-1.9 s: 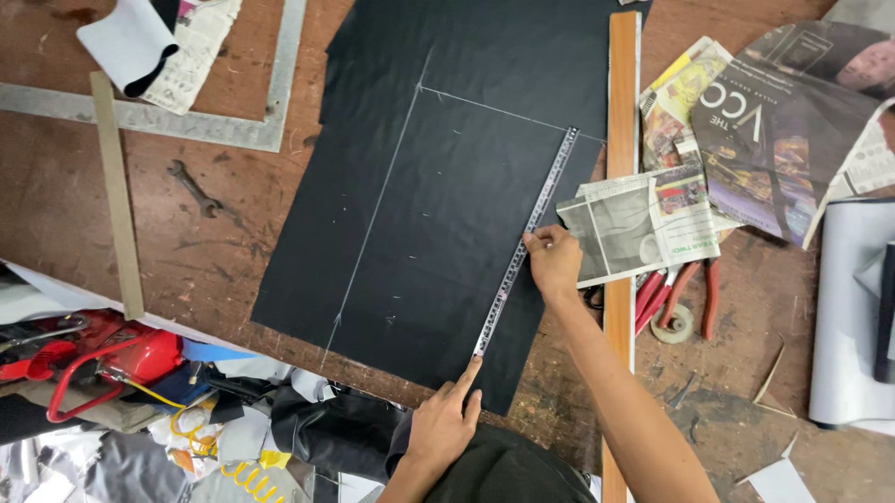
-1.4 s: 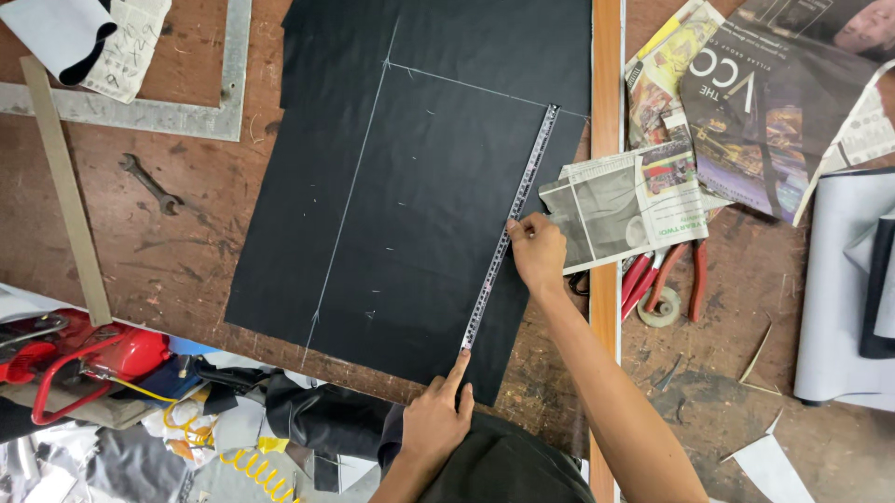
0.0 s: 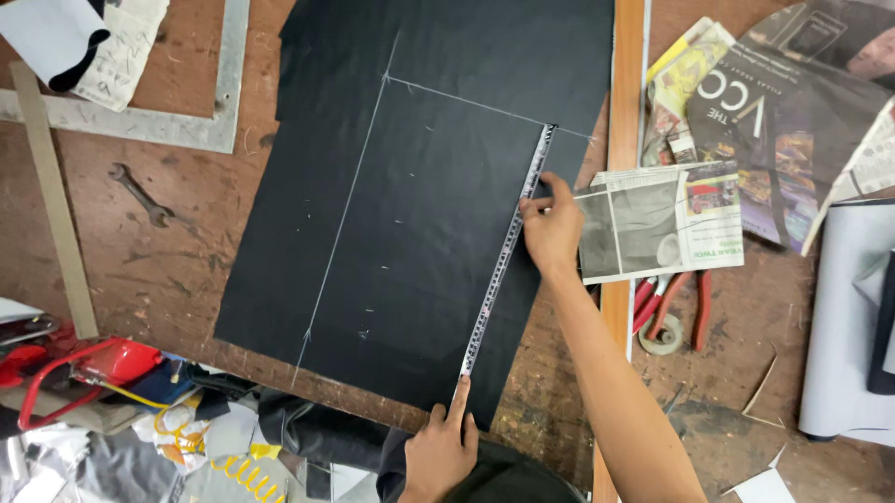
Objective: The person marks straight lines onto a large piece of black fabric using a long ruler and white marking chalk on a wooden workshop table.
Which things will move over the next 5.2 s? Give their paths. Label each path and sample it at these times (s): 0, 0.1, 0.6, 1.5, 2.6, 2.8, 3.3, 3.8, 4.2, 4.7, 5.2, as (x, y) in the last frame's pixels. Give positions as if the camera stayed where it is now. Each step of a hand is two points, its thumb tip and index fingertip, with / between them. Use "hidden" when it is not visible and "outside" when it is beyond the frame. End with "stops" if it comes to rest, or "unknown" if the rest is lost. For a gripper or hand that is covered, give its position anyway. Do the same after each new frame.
white marking chalk: (543, 211) hidden hidden hidden (578, 224) (565, 246) hidden hidden hidden hidden hidden
right hand: (524, 198)/(544, 170) (527, 202)/(546, 175) (527, 202)/(549, 172) (541, 220)/(548, 203) (578, 214)/(580, 206) (559, 227)/(557, 221) (534, 246)/(521, 239) (535, 249)/(524, 246) (531, 221)/(542, 196) (522, 214)/(544, 181) (520, 214)/(543, 180)

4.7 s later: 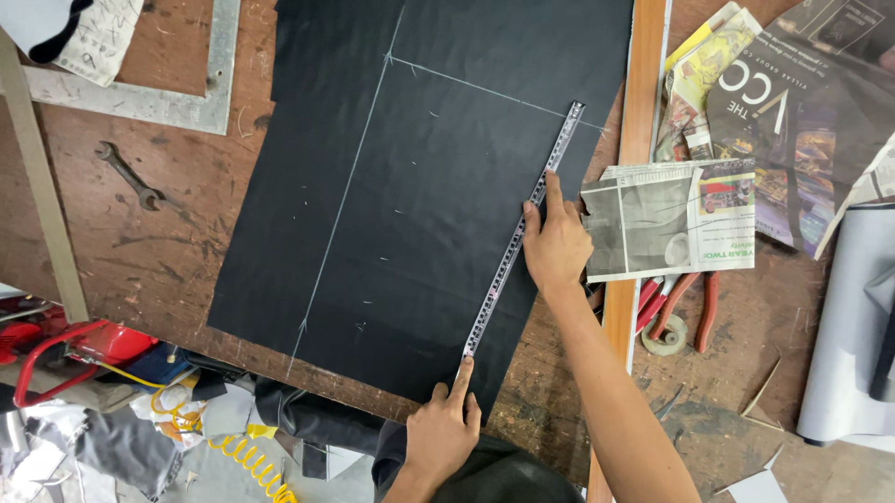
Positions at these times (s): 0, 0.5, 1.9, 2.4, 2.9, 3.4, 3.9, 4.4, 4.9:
tape measure with black case: (522, 231) (520, 230) (519, 228) (518, 228) (515, 228) (496, 250) (405, 261) (309, 273) (206, 287)
left hand: (473, 401)/(465, 357) (473, 400)/(466, 356) (471, 398)/(464, 355) (471, 398)/(465, 356) (470, 400)/(464, 357) (456, 412)/(435, 354) (354, 398)/(293, 356) (226, 280)/(178, 250) (267, 276)/(262, 245)
right hand: (528, 206)/(553, 170) (527, 205)/(552, 170) (531, 204)/(546, 175) (530, 204)/(546, 175) (527, 207)/(544, 177) (503, 241)/(515, 218) (472, 362)/(459, 361) (528, 395)/(544, 380) (457, 392)/(478, 377)

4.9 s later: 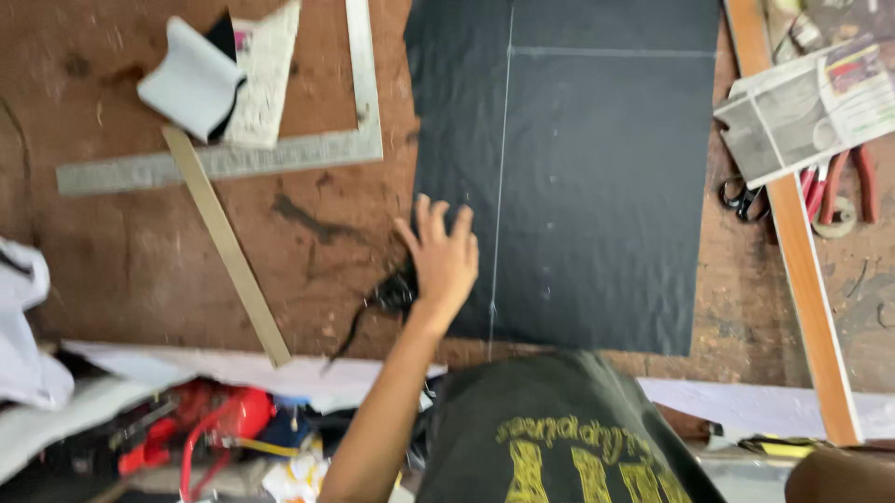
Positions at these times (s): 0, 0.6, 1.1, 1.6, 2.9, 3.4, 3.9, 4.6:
left hand: (469, 240)/(462, 212) (505, 164)/(495, 128) (563, 295)/(573, 253) (557, 147)/(542, 88) (545, 170)/(527, 105) (547, 163)/(532, 105) (543, 169)/(541, 108) (540, 185)/(543, 108)
right hand: (719, 254)/(726, 240) (710, 233)/(725, 209) (617, 198)/(627, 167) (576, 213)/(576, 183) (552, 123)/(553, 78) (564, 161)/(551, 111) (556, 163)/(553, 115) (566, 200)/(556, 152)

